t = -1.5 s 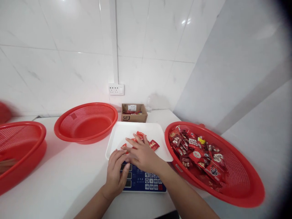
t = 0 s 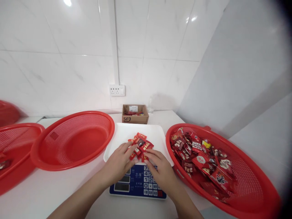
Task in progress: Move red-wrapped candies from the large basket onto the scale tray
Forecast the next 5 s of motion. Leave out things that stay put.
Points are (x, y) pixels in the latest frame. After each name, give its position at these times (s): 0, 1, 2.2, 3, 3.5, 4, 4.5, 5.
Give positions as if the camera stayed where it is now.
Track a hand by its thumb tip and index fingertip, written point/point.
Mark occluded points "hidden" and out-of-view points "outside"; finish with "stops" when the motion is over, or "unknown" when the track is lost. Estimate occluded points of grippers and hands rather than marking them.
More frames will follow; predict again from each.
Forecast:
bunch of red candies with gold lettering: (146, 147) (146, 147) (146, 147) (144, 141) (118, 143) (92, 145) stops
left hand: (136, 159)/(139, 147) (113, 135)/(111, 131) (137, 155)/(139, 137) (147, 142)/(147, 140) unknown
right hand: (147, 160)/(143, 154) (154, 162)/(150, 158) (155, 166)/(151, 161) (158, 174)/(153, 172) (189, 162)/(183, 158) (186, 172)/(178, 159) (186, 174)/(177, 163) (183, 167)/(181, 164)

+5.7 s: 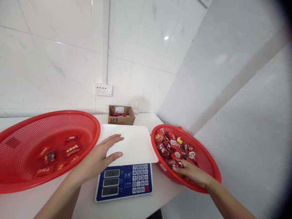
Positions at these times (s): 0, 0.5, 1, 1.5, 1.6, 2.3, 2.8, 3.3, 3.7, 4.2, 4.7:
small maroon candy packet: (177, 163) (178, 154) (131, 141) (127, 142) (128, 143) (127, 136) (135, 145) stops
red candy with gold round emblem: hidden (180, 164) (133, 160) (140, 158) (140, 158) (139, 148) (142, 142) (133, 145) (135, 151) (125, 139) hidden
maroon candy packet with white label: hidden (175, 150) (132, 147) (145, 144) (145, 145) (142, 138) (150, 133) (146, 139) (148, 147) (151, 139) (141, 142)
left hand: (121, 152)/(124, 138) (125, 154)/(127, 141) (127, 140)/(127, 135) (131, 144)/(128, 144) (132, 144)/(130, 145) (127, 143)/(128, 131) (127, 142)/(130, 136) (132, 146)/(135, 153) (133, 152)/(136, 156) (126, 140)/(125, 145) (135, 147)/(138, 151)
right hand: (171, 166)/(166, 162) (173, 151)/(168, 151) (123, 147)/(124, 152) (130, 144)/(129, 144) (130, 145)/(129, 146) (132, 134)/(129, 133) (143, 127)/(141, 122) (139, 144)/(132, 132) (135, 158)/(136, 151) (141, 139)/(144, 128) (146, 136)/(133, 133)

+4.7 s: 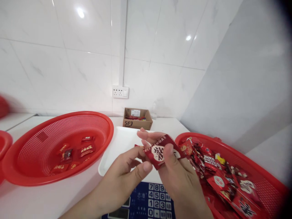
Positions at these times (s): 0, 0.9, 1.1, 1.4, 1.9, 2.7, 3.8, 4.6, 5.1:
maroon candy packet with white label: (160, 151) (158, 164) (161, 175) (146, 150) (133, 149) stops
left hand: (152, 158)/(155, 165) (147, 158)/(160, 165) (148, 162)/(157, 173) (140, 149)/(138, 158) (129, 147)/(126, 149) (137, 153)/(137, 142) (140, 160)/(142, 148) (140, 162)/(142, 149) (141, 163)/(143, 149)
right hand: (168, 143)/(149, 136) (145, 186)/(140, 155) (139, 185)/(138, 158) (154, 158)/(153, 136) (154, 153)/(150, 146) (188, 158)/(180, 155) unknown

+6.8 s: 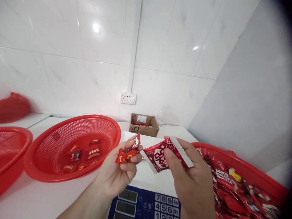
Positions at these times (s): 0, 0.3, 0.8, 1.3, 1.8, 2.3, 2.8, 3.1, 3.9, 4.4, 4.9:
large red packet with white edges: (166, 155) (174, 155) (176, 172) (183, 176) (181, 177) (181, 177) (181, 179) (180, 175) (167, 160) (166, 186) (155, 167)
maroon candy packet with white label: (135, 144) (144, 171) (145, 193) (146, 206) (150, 207) (151, 208) (151, 207) (150, 206) (153, 190) (145, 193) (144, 184)
small orange-red candy: (121, 158) (130, 182) (125, 201) (124, 210) (129, 211) (130, 212) (131, 212) (130, 210) (132, 206) (133, 204) (136, 195)
left hand: (132, 141)/(137, 139) (150, 153)/(152, 152) (155, 162)/(152, 175) (157, 177)/(157, 187) (162, 176)/(161, 187) (164, 179)/(163, 187) (164, 176)/(160, 187) (162, 175)/(156, 185) (161, 172)/(167, 183) (156, 176)/(157, 150) (147, 161)/(140, 153)
right hand: (166, 146)/(161, 140) (178, 146)/(174, 139) (160, 202)/(151, 150) (167, 205)/(156, 161) (186, 202)/(157, 165) (200, 212)/(162, 166) (164, 203)/(154, 168) (177, 212)/(160, 161) (171, 154)/(164, 151) (159, 167)/(154, 165) (171, 143)/(151, 147)

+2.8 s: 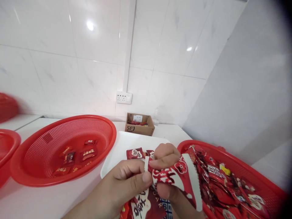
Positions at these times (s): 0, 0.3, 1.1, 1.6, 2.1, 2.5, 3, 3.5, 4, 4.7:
large red packet with white edges: (173, 175) (172, 171) (161, 157) (159, 183) (148, 165) (146, 160) (151, 168) (157, 169) (157, 170) (153, 160)
maroon candy packet with white label: (144, 204) (143, 203) (147, 187) (138, 191) (138, 182) (137, 181) (142, 190) (138, 190) (140, 192) (122, 155)
small orange-red candy: (124, 211) (123, 209) (125, 205) (126, 203) (130, 194) (128, 195) (126, 198) (123, 200) (126, 203) (112, 169)
left hand: (157, 173)/(153, 184) (154, 172)/(150, 183) (155, 170)/(160, 180) (149, 173)/(150, 148) (141, 159)/(134, 151) (140, 159)/(133, 151) (148, 173)/(146, 147) (142, 164)/(142, 166) (145, 166)/(138, 171) (120, 132)/(121, 136)
right hand: (156, 199)/(148, 166) (168, 207)/(153, 159) (164, 151)/(157, 149) (153, 165)/(148, 163) (164, 140)/(146, 145) (142, 170)/(142, 155) (143, 181)/(147, 154) (148, 176)/(149, 164) (145, 174)/(149, 165) (154, 150)/(150, 142)

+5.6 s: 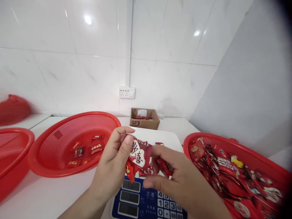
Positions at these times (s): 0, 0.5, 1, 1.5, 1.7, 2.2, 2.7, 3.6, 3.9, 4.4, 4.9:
maroon candy packet with white label: (138, 153) (140, 154) (156, 178) (149, 199) (150, 200) (148, 186) (139, 153) (149, 187) (149, 182) (137, 147) (143, 158)
orange-red candy with gold lettering: hidden hidden (159, 151) (168, 165) (170, 166) (159, 153) (154, 153) (154, 153) (154, 153) (154, 153) hidden
small orange-red candy: (130, 170) (128, 172) (138, 190) (129, 204) (130, 205) (131, 192) (127, 167) (130, 195) (131, 191) (125, 166) (136, 169)
small red candy with cartoon face: hidden hidden hidden hidden hidden hidden hidden (158, 157) (164, 149) (151, 153) hidden
left hand: (132, 133)/(132, 132) (137, 134)/(138, 137) (158, 160)/(158, 166) (160, 163)/(161, 178) (161, 164)/(157, 178) (153, 153)/(152, 171) (137, 136)/(138, 139) (153, 152)/(149, 168) (152, 150)/(150, 164) (132, 134)/(131, 132) (140, 142)/(138, 132)
right hand: (139, 174)/(139, 163) (137, 162)/(142, 170) (165, 143)/(165, 153) (164, 189)/(151, 157) (169, 199)/(154, 159) (159, 158)/(152, 144) (153, 139)/(151, 129) (153, 166)/(146, 147) (160, 150)/(153, 142) (159, 135)/(154, 127) (139, 154)/(132, 139)

